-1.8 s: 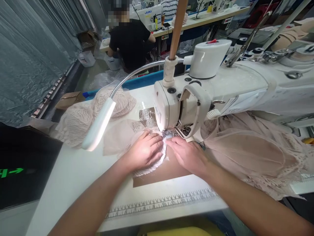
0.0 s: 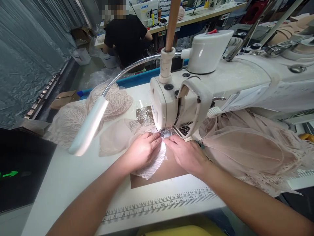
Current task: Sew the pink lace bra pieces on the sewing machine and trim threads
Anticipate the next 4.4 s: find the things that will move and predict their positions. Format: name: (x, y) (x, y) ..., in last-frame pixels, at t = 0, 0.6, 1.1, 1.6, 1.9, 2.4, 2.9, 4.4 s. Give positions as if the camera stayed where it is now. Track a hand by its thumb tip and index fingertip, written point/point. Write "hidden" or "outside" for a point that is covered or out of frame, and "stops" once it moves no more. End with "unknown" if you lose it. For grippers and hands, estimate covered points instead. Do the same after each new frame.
pink lace bra cup: (148, 154) (148, 153) (146, 150) (144, 163) (152, 190) (154, 192) (156, 190) (163, 195)
dark metal thread snips: hidden hidden hidden (177, 137) (176, 142) (169, 152) (175, 151) hidden
left hand: (159, 147)/(164, 140) (157, 148)/(163, 140) (154, 146)/(159, 135) (149, 157)/(151, 145) (144, 180)/(146, 166) (146, 166)/(149, 162) (158, 161)/(159, 161) (163, 166)/(159, 173)
right hand: (176, 145)/(165, 141) (173, 145)/(165, 144) (179, 139)/(179, 141) (195, 146)/(184, 143) (186, 145)/(178, 143) (173, 153)/(170, 157) (169, 154)/(164, 149) (172, 157)/(163, 151)

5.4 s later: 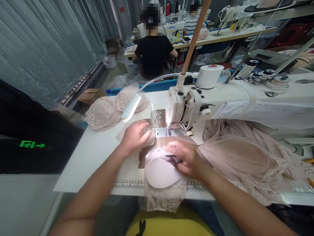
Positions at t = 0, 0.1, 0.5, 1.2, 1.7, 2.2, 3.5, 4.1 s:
pink lace bra cup: (163, 174) (163, 174) (185, 177) (182, 175) stops
pink lace bra cup: (137, 136) (138, 136) (141, 158) (137, 165) (139, 165) (140, 165) (140, 164) (141, 162)
dark metal thread snips: (172, 158) (174, 157) (185, 153) (169, 147) hidden hidden (166, 144) hidden
left hand: (151, 135)/(152, 127) (148, 135)/(150, 125) (152, 140)/(150, 142) (160, 148)/(159, 141) (161, 149)/(158, 153) (162, 151)/(155, 155) (152, 151)/(152, 149) (160, 151)/(160, 151)
right hand: (171, 160)/(163, 152) (172, 167)/(164, 167) (182, 154)/(177, 155) (163, 148)/(163, 151) (166, 147)/(162, 145) (164, 148)/(163, 149) (160, 146)/(161, 147) (162, 146)/(160, 144)

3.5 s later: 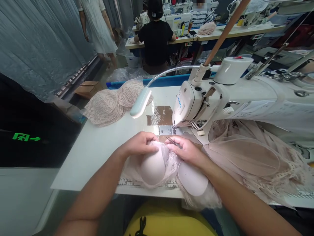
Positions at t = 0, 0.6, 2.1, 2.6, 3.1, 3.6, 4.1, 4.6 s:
pink lace bra cup: (194, 180) (194, 180) (193, 175) (190, 160) (144, 138) (132, 96) (131, 92) (131, 92)
pink lace bra cup: (153, 167) (155, 167) (154, 161) (149, 165) (116, 159) (103, 108) stops
dark metal thread snips: (174, 142) hidden (193, 150) (206, 155) (137, 135) (166, 144) (193, 153) (310, 177)
left hand: (158, 149)/(158, 147) (167, 149)/(166, 149) (158, 141)/(156, 145) (143, 155)/(150, 145) (106, 142)/(106, 146) (107, 104)/(107, 99) (114, 111)/(111, 98) (173, 170)/(177, 159)
right hand: (167, 144)/(167, 146) (169, 144)/(166, 142) (185, 150)/(184, 143) (199, 154)/(198, 154) (138, 135)/(134, 129) (134, 105)/(127, 98) (191, 151)/(182, 147) (288, 171)/(285, 175)

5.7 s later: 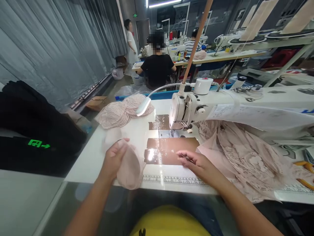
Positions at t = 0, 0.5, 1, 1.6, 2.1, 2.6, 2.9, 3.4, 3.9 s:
dark metal thread snips: (190, 160) hidden hidden (195, 152) (200, 154) stops
pink bra cup with mesh: (114, 138) (130, 146) (136, 142) (139, 145) (139, 145) (142, 144) (141, 146) (145, 151) (152, 167)
pink bra cup with mesh: (130, 168) (136, 183) (135, 187) (114, 165) (111, 156) stops
left hand: (126, 145)/(128, 140) (144, 164)/(148, 150) (142, 169)/(147, 145) (123, 152)/(128, 142) (121, 148)/(123, 132) (146, 151)/(147, 155) (147, 155)/(148, 156) (148, 152)/(148, 158) (142, 146)/(145, 151)
right hand: (180, 158)/(175, 156) (147, 155)/(145, 162) (146, 155)/(145, 160) (189, 151)/(187, 144) (155, 161)/(148, 155) (152, 160)/(148, 145) (160, 155)/(153, 142) (158, 157)/(156, 141) (176, 170)/(171, 170)

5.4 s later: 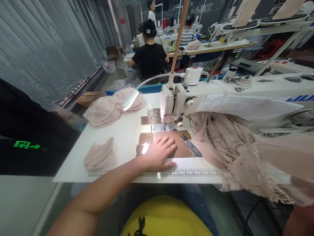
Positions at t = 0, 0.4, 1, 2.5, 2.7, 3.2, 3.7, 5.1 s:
pink bra cup with mesh: hidden (158, 166) (165, 170) (196, 219) (212, 211) (199, 217) (192, 207) (168, 181)
pink lace fabric piece: hidden (168, 182) (160, 187) (202, 231) (213, 214) (199, 218) (191, 207) (169, 182)
left hand: (178, 167)/(181, 150) (167, 211)/(174, 181) (151, 191)/(161, 192) (208, 235)/(195, 196) outside/(197, 227) (184, 225)/(187, 202) (184, 220)/(180, 177) (162, 176)/(160, 179)

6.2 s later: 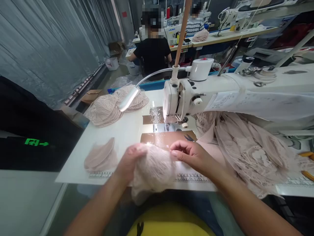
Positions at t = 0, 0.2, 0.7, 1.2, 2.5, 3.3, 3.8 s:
pink bra cup with mesh: (154, 168) (127, 129) (154, 131) (156, 136) (152, 128) (126, 141) (126, 141)
pink bra cup with mesh: (101, 157) (101, 157) (101, 157) (101, 157) (101, 157) (104, 158) (158, 175)
pink lace fabric piece: (155, 170) (156, 156) (158, 134) (159, 146) (156, 136) (140, 147) hidden
left hand: (147, 150)/(146, 150) (133, 130)/(130, 135) (170, 145)/(165, 148) (165, 137)/(169, 133) (163, 133)/(165, 125) (88, 156)/(91, 158) (146, 151)/(148, 146)
right hand: (173, 152)/(174, 155) (181, 142)/(180, 146) (174, 140)/(170, 144) (177, 140)/(168, 138) (175, 136)/(168, 133) (169, 141)/(166, 136) (159, 164)/(153, 161)

